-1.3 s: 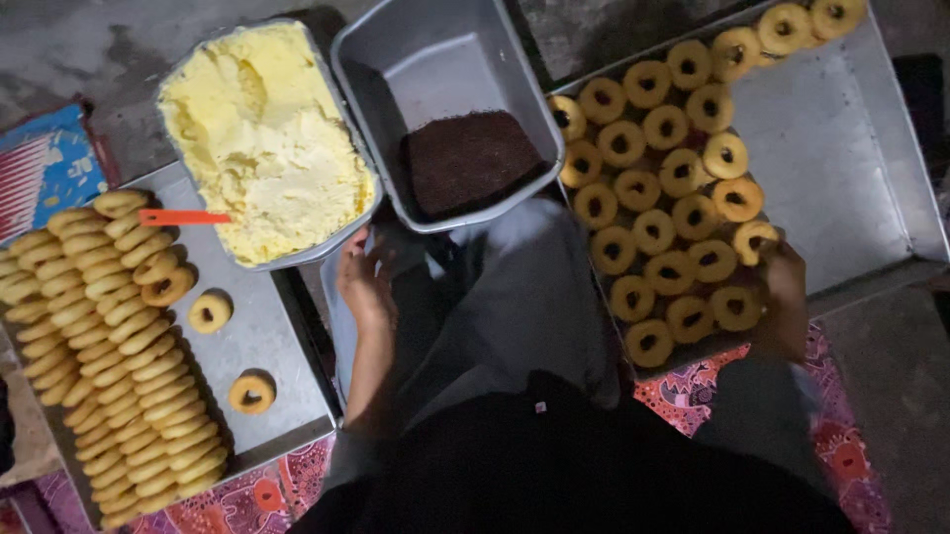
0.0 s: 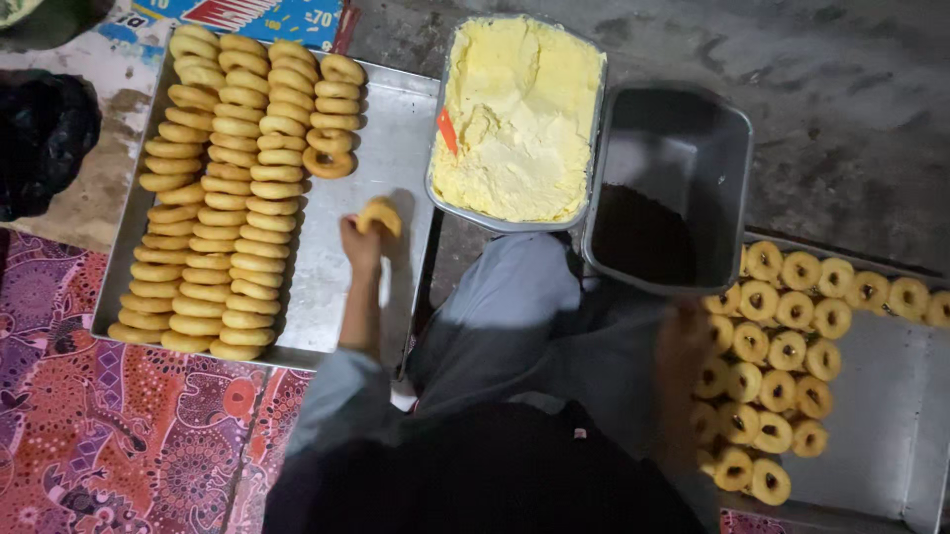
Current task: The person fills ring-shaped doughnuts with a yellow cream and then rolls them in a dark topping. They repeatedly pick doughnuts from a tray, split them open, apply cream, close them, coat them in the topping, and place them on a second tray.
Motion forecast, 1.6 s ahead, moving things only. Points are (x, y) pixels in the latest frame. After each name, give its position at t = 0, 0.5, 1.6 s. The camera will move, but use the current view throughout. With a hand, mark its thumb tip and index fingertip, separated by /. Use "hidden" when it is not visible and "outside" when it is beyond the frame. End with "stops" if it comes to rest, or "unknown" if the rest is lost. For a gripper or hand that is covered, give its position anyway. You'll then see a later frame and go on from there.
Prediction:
pale ring doughnut: (383, 215) (557, 352) (516, 168)
golden ring doughnut: (370, 221) (521, 350) (455, 266)
left hand: (378, 219)/(366, 216) (512, 336)/(515, 307) (429, 265)/(462, 262)
right hand: (670, 309)/(679, 299) (551, 324)/(550, 303) (525, 204)/(521, 192)

